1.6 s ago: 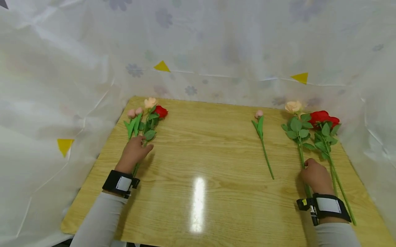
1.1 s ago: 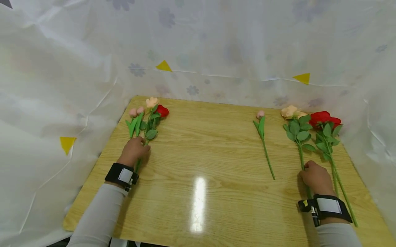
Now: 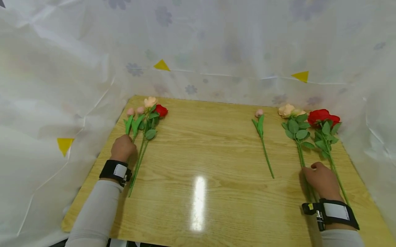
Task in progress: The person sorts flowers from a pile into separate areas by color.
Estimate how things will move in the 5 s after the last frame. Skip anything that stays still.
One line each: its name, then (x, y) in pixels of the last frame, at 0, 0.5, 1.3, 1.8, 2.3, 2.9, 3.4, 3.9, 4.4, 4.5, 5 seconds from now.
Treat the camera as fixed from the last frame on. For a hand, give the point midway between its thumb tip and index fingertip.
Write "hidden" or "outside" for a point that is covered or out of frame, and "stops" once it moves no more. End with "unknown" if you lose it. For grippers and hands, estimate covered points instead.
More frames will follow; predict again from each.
pink tulip: (134, 138) (139, 134) (189, 131) (205, 133) (210, 135) (266, 132) (271, 139) (267, 141) stops
left hand: (133, 147) (140, 136) (193, 137) (210, 143) (213, 145) (176, 146) (163, 149) (163, 150) (149, 142) stops
right hand: (311, 168) (306, 162) (227, 157) (212, 165) (216, 163) (270, 152) (277, 158) (269, 159) stops

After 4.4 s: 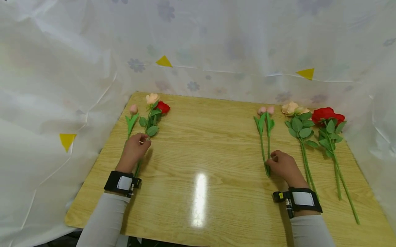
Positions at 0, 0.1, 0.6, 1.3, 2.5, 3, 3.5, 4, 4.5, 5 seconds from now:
peach rose: (145, 134) (145, 134) (149, 135) (146, 133) (199, 125) (208, 125) (213, 129) (226, 127) (268, 128) (297, 135)
left hand: (151, 139) (147, 137) (149, 138) (146, 134) (202, 134) (211, 136) (215, 140) (213, 141) (188, 144) (163, 141)
right hand: (271, 157) (271, 157) (271, 157) (272, 156) (218, 159) (212, 161) (213, 158) (226, 155) (266, 152) (300, 157)

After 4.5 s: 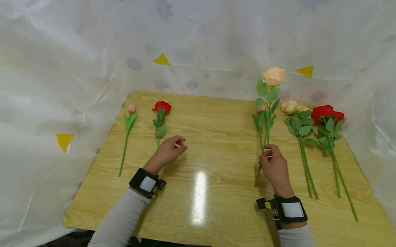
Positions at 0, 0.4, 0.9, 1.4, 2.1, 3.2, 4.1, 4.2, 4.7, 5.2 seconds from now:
peach rose: (267, 127) (297, 134) (303, 139) (303, 141) stops
red rose: (158, 141) (158, 141) (157, 142) (155, 142) (154, 142) (191, 133) (213, 138) (214, 138) (219, 133) (247, 131)
left hand: (187, 143) (162, 140) (158, 144) (154, 149) (154, 147) (193, 138) (215, 146) (216, 145) (219, 142) (190, 138)
right hand: (265, 151) (299, 156) (310, 161) (307, 163) (306, 157) (250, 149) (216, 157) (216, 158) (220, 154) (246, 150)

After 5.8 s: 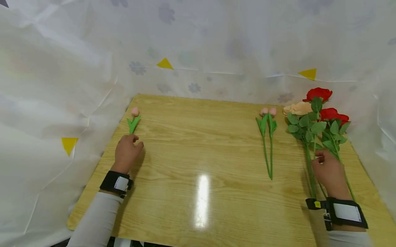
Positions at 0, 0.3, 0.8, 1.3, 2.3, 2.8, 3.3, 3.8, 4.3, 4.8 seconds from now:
red rose: (315, 141) (339, 146) (342, 156) (347, 158) stops
pink tulip: (131, 134) (131, 134) (133, 140) (139, 138) (191, 135) (206, 138) (209, 138) (214, 137) (226, 136) hidden
left hand: (142, 141) (133, 145) (130, 151) (138, 146) (192, 140) (208, 144) (211, 146) (216, 147) (214, 146) unknown
right hand: (317, 157) (346, 164) (352, 176) (356, 176) (275, 150) (232, 158) (219, 162) (218, 165) (228, 162) unknown

